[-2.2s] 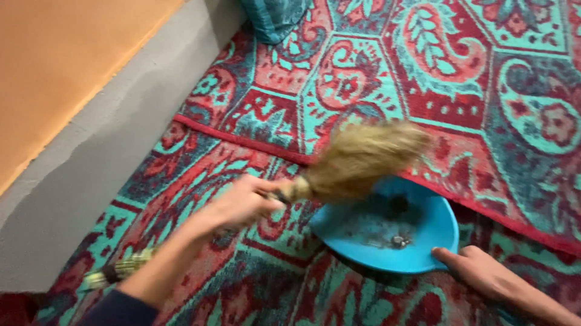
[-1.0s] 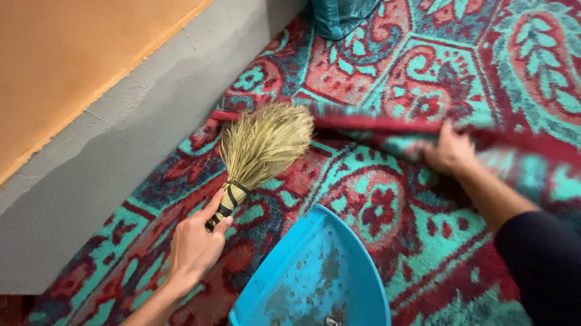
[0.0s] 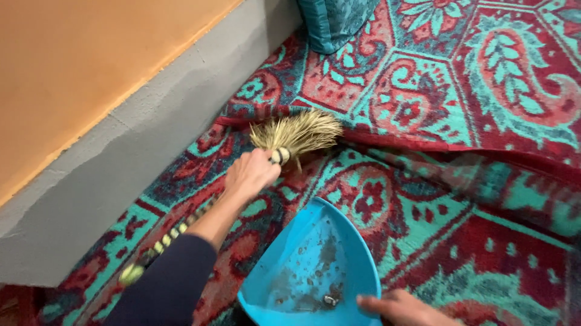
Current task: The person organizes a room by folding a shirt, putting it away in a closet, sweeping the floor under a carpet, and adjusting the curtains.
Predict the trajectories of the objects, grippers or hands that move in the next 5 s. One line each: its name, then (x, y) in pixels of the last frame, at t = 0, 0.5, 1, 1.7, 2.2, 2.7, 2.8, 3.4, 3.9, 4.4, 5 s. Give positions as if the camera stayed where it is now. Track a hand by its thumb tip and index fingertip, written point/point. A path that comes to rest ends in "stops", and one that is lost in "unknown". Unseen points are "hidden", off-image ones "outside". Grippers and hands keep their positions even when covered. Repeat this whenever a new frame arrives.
straw hand broom with striped handle: (282, 148) (357, 218) (340, 199) (249, 187) (268, 222) (257, 215) (206, 194) (186, 214) (161, 265) (242, 256) (275, 243)
blue plastic dustpan: (314, 270) (395, 249) (383, 230) (300, 225) (312, 243) (304, 244) (312, 248) (370, 262) (330, 266) (279, 301) (229, 296)
red and turquoise paisley carpet with red border: (436, 86) (436, 86) (436, 86) (436, 86) (436, 86) (436, 86) (436, 86) (436, 86) (436, 86) (436, 86) (409, 120)
left hand: (265, 172)/(271, 152) (311, 229)/(330, 228) (305, 221)/(318, 205) (218, 220)/(231, 202) (235, 256)/(247, 227) (227, 256)/(238, 229) (190, 236)/(198, 213) (179, 249)/(184, 226) (158, 313)/(166, 276) (212, 306)/(215, 264) (221, 194)/(223, 193)
right hand: (359, 291)/(384, 314) (439, 257)/(450, 289) (428, 236)/(441, 269) (341, 226)/(354, 249) (351, 246)/(360, 250) (346, 248)/(361, 269) (360, 256)/(375, 282) (424, 286)/(443, 307) (387, 294)/(397, 296) (319, 301)/(334, 321) (323, 189)/(323, 168)

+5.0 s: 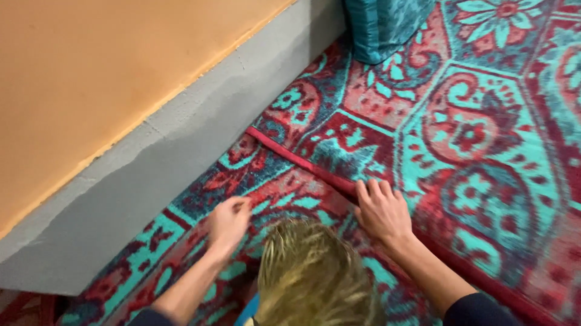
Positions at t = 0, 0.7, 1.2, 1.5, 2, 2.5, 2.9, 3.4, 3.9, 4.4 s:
straw hand broom with striped handle: (304, 294) (304, 294) (304, 294) (304, 294) (304, 294) (304, 294) (267, 294) (251, 275) (285, 292) (436, 274)
blue plastic dustpan: (248, 313) (248, 313) (248, 313) (248, 313) (248, 313) (248, 313) (248, 313) (251, 325) outside outside
red and turquoise paisley carpet with red border: (472, 140) (430, 114) (410, 109) (487, 129) outside outside outside stops
left hand: (250, 203)/(252, 202) (266, 165)/(262, 172) (289, 156)/(286, 132) (377, 189)/(383, 168) (349, 173)/(348, 156) (335, 198)/(321, 182) (257, 229)/(259, 205) (224, 304)/(222, 261) (262, 317)/(258, 258) (389, 286)/(381, 204)
right hand: (359, 208)/(361, 185) (344, 227)/(351, 200) (345, 228)/(350, 195) (359, 218)/(356, 204) (524, 307)/(546, 279) (499, 308)/(512, 278) (399, 310)/(405, 304) outside outside outside

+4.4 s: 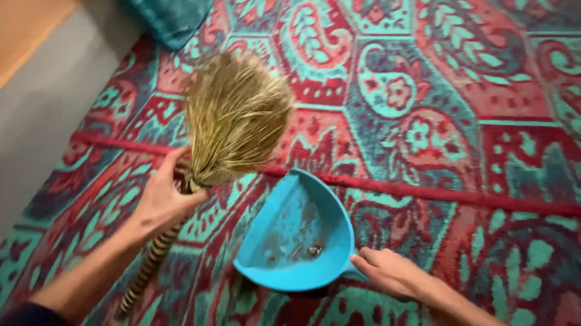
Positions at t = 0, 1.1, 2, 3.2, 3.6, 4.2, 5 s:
straw hand broom with striped handle: (204, 168) (273, 137) (273, 129) (295, 164) (283, 152) (272, 188) (258, 176)
blue plastic dustpan: (298, 234) (295, 247) (382, 240) (380, 240) (374, 236) (328, 236) (338, 229)
left hand: (203, 193)/(190, 147) (265, 151)/(269, 129) (269, 156)/(270, 135) (275, 193)/(284, 178) (264, 176)/(273, 167) (251, 206)/(263, 194) (256, 210)/(255, 203)
right hand: (353, 249)/(366, 262) (339, 257)/(358, 282) (433, 266)/(452, 299) (435, 265)/(452, 292) (423, 267)/(441, 293) (370, 245)/(384, 272) (385, 249)/(399, 274)

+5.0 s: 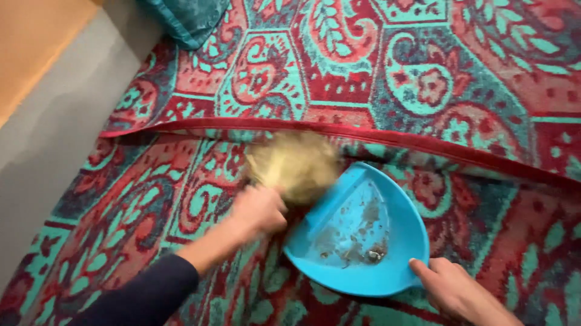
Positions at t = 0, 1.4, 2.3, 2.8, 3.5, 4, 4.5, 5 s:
straw hand broom with striped handle: (277, 178) (219, 166) (190, 196) (103, 186) (134, 173) (200, 194) (213, 207) (289, 172)
blue plastic dustpan: (361, 234) (331, 225) (303, 230) (272, 219) (265, 207) (262, 209) (263, 220) (334, 236)
left hand: (275, 212)/(274, 205) (205, 193)/(221, 178) (184, 218)/(185, 214) (109, 206)/(107, 207) (128, 204)/(131, 174) (177, 222)/(186, 200) (205, 231)/(210, 209) (277, 190)/(285, 158)
right hand: (413, 259)/(428, 288) (380, 244)/(394, 271) (350, 240)/(367, 262) (316, 226)/(337, 243) (310, 212)/(327, 233) (307, 211)/(325, 233) (306, 215)/(326, 241) (404, 268)/(421, 296)

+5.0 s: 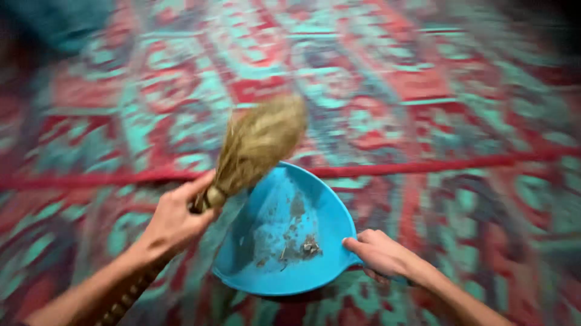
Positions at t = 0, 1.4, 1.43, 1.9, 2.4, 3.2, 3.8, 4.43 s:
straw hand broom with striped handle: (227, 181) (290, 148) (287, 152) (292, 199) (314, 130) (329, 118) (371, 134) (415, 214)
blue plastic dustpan: (286, 232) (429, 243) (429, 243) (429, 243) (430, 249) (430, 257) (426, 251) (430, 268)
red and turquoise paisley carpet with red border: (318, 81) (318, 81) (318, 81) (329, 64) (377, 44) stops
left hand: (217, 202)/(218, 167) (278, 171)/(282, 139) (276, 175)/(282, 143) (259, 218)/(288, 191) (298, 150)/(307, 124) (320, 140)/(325, 124) (360, 160)/(362, 157) (397, 219)/(401, 206)
right hand: (347, 243)/(365, 262) (434, 213)/(454, 224) (420, 202)/(431, 200) (380, 128)/(387, 129) unknown

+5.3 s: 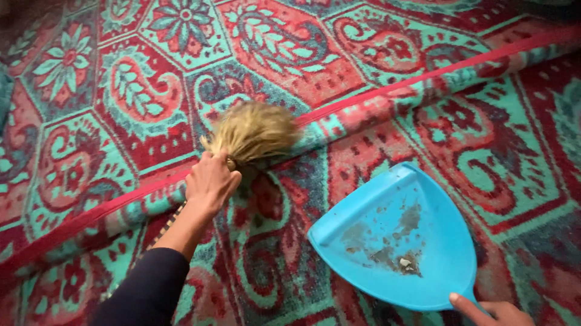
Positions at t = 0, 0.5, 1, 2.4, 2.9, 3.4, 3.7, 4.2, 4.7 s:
straw hand broom with striped handle: (231, 149) (318, 226) (318, 228) (385, 145) (439, 161) (448, 187) (427, 101) (463, 104) (458, 115)
blue plastic dustpan: (398, 240) (397, 240) (395, 237) (460, 208) (478, 217) (497, 225) (503, 199) (484, 192) (522, 209)
left hand: (226, 176)/(227, 162) (298, 252)/(318, 244) (295, 243)/(311, 234) (385, 176)/(377, 170) (427, 182)/(430, 180) (429, 197)/(434, 187) (422, 134)/(421, 111) (454, 128)/(450, 123) (451, 147)/(441, 142)
right hand: (449, 294)/outside (442, 294)/outside (435, 284)/(457, 323) (494, 257)/(519, 301) (517, 265)/(545, 313) (527, 266)/(554, 321) (549, 248)/(571, 303) (527, 246)/(538, 298) (564, 263)/outside

